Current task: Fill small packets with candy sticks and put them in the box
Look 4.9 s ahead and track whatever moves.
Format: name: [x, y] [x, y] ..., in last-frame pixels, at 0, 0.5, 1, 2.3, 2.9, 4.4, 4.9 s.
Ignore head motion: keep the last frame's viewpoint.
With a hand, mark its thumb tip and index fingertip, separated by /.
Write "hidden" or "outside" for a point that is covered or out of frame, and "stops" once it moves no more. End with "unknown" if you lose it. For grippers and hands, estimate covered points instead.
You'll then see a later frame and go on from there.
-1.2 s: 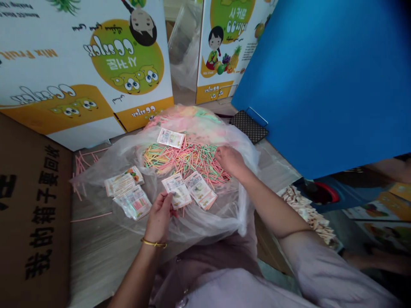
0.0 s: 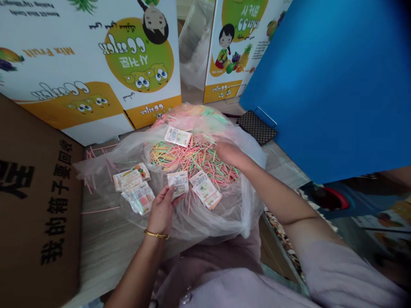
bunch of colored candy sticks: hidden hidden [205, 151] [195, 148] [200, 146] [189, 161] [182, 169]
left hand: [176, 185]/[177, 184] [175, 183]/[175, 184] [177, 180]/[177, 180] [175, 182]/[176, 178] [176, 183]/[177, 180] [177, 180]/[179, 178] [183, 181]/[183, 174]
right hand: [213, 152]/[211, 153] [202, 151]/[207, 158] [202, 155]/[201, 157] [183, 148]/[182, 159] [186, 149]/[190, 165] [173, 159]/[167, 170] [175, 158]/[164, 167]

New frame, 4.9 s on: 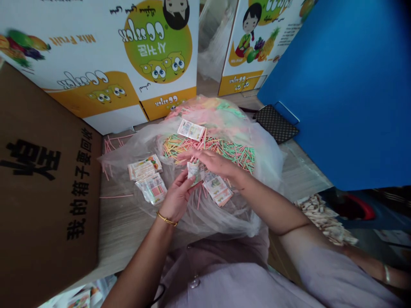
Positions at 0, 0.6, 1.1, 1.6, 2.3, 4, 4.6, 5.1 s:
small white printed candy packet: [194, 172] [196, 174] [193, 174] [177, 186] [155, 188] stops
small white printed candy packet: hidden hidden hidden hidden [212, 182] [192, 175] [190, 171] [188, 166]
bunch of colored candy sticks: [195, 163] [197, 170] [194, 178] hidden hidden hidden hidden hidden
bunch of mostly green candy sticks: hidden hidden hidden hidden hidden hidden [222, 141] [209, 145]
left hand: [195, 175]/[195, 168] [200, 180]/[199, 173] [198, 183]/[197, 173] [179, 197]/[175, 188] [179, 209]/[177, 198] [189, 176]/[191, 176] [188, 175]/[189, 174] [189, 171]/[186, 172]
right hand: [188, 151]/[177, 160] [190, 152]/[181, 161] [203, 140]/[200, 126] [173, 183]/[173, 184] [217, 179]/[223, 178] unknown

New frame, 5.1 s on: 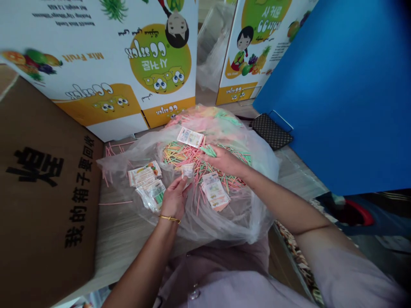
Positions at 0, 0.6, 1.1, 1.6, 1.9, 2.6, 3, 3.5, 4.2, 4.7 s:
small white printed candy packet: [187, 172] [189, 173] [187, 174] [192, 173] [191, 173] [188, 175] [188, 175] [185, 178] [199, 183] [196, 183]
small white printed candy packet: [215, 190] [215, 190] [215, 190] [215, 190] [215, 190] [215, 190] [220, 229] [213, 190] [217, 197] [217, 197]
bunch of mostly green candy sticks: [208, 151] [197, 165] [195, 171] [209, 146] [198, 158] [189, 178] [189, 179] [186, 182] [199, 188] [195, 187]
left hand: [189, 176]/[186, 177] [188, 178]/[189, 178] [190, 180]/[190, 180] [190, 179]/[190, 176] [188, 179]/[189, 176] [183, 175]/[187, 172] [182, 176]/[186, 172] [180, 178]/[184, 174] [194, 184]/[197, 181] [198, 188]/[195, 179]
right hand: [200, 154]/[197, 150] [190, 171]/[188, 170] [192, 177]/[185, 169] [203, 136]/[201, 155] [190, 149]/[182, 164] [195, 152]/[191, 151] [219, 214]/[221, 215] [219, 199]/[216, 199] [197, 166]/[195, 171] [207, 151]/[199, 152]

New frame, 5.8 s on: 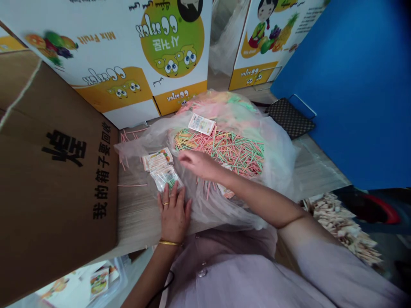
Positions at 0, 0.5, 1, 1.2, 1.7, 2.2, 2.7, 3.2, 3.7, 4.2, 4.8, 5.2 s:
small white printed candy packet: [225, 187] [224, 176] [212, 167] [201, 166] [223, 171] [230, 182] [224, 172] [212, 165] [208, 160] [204, 155] [196, 156] [199, 157]
left hand: [190, 201]/[187, 188] [199, 190]/[200, 182] [211, 169]/[211, 168] [202, 166]/[201, 167] [230, 195]/[235, 190] [227, 189]/[229, 184] [221, 176]/[220, 177] [208, 166]/[208, 168] [208, 162]/[205, 166] [204, 158]/[203, 161] [198, 158]/[196, 158] [199, 159]/[199, 160]
right hand: [182, 164]/[179, 163] [231, 170]/[232, 173] [225, 165]/[222, 169] [226, 159]/[229, 162] [228, 169]/[230, 171] [254, 157]/[257, 152] [244, 156]/[246, 153] [243, 141]/[236, 142] [235, 137]/[235, 136] [214, 145]/[212, 151] [220, 152]/[227, 148] [226, 140]/[228, 143]

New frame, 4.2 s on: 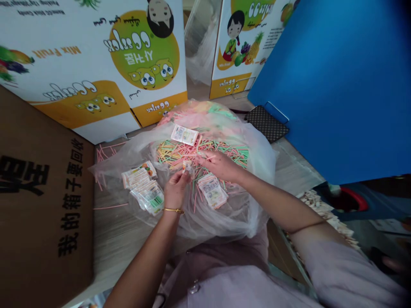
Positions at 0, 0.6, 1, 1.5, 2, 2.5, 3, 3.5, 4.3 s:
small white printed candy packet: [187, 169] [180, 170] [182, 172] [186, 170] [190, 172] [193, 172] [192, 171] [194, 171] [195, 176]
bunch of colored candy sticks: hidden hidden [212, 151] [209, 147] [205, 146] [213, 142] [203, 153] [199, 163] hidden
left hand: [189, 171]/[189, 173] [182, 172]/[181, 171] [183, 173]/[184, 174] [188, 173]/[187, 175] [184, 176]/[187, 173] [189, 176]/[193, 173] [188, 175]/[191, 171] [188, 176]/[191, 172] [193, 179]/[194, 176]
right hand: [196, 158]/[196, 164] [205, 163]/[213, 158] [210, 150]/[212, 153] [200, 153]/[200, 155] [196, 146]/[194, 153] [206, 135]/[205, 158] [196, 147]/[185, 162] [192, 152]/[179, 162] [193, 157]/[184, 152]

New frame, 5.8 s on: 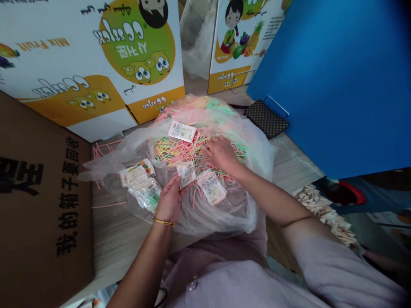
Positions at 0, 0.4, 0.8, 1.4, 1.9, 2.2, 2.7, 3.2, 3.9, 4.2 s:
small white printed candy packet: [186, 174] [190, 174] [194, 177] [194, 177] [192, 174] [190, 176] [190, 177] [190, 179] [173, 193] [142, 195]
few pale candy sticks: hidden [201, 150] [195, 162] [194, 170] hidden hidden hidden hidden hidden hidden
left hand: [181, 176]/[183, 174] [187, 177]/[188, 172] [190, 178]/[193, 173] [194, 181]/[195, 174] [195, 181]/[194, 173] [192, 182]/[192, 174] [192, 185]/[193, 177] [195, 185]/[196, 177] [177, 200]/[171, 191] [173, 224]/[171, 211]
right hand: [205, 148]/[206, 150] [196, 154]/[196, 153] [193, 155]/[186, 163] [190, 157]/[183, 162] [191, 169]/[180, 158] [186, 163]/[178, 162] [192, 160]/[193, 163] [192, 173]/[191, 174] [176, 190]/[175, 190] [151, 194]/[152, 193]

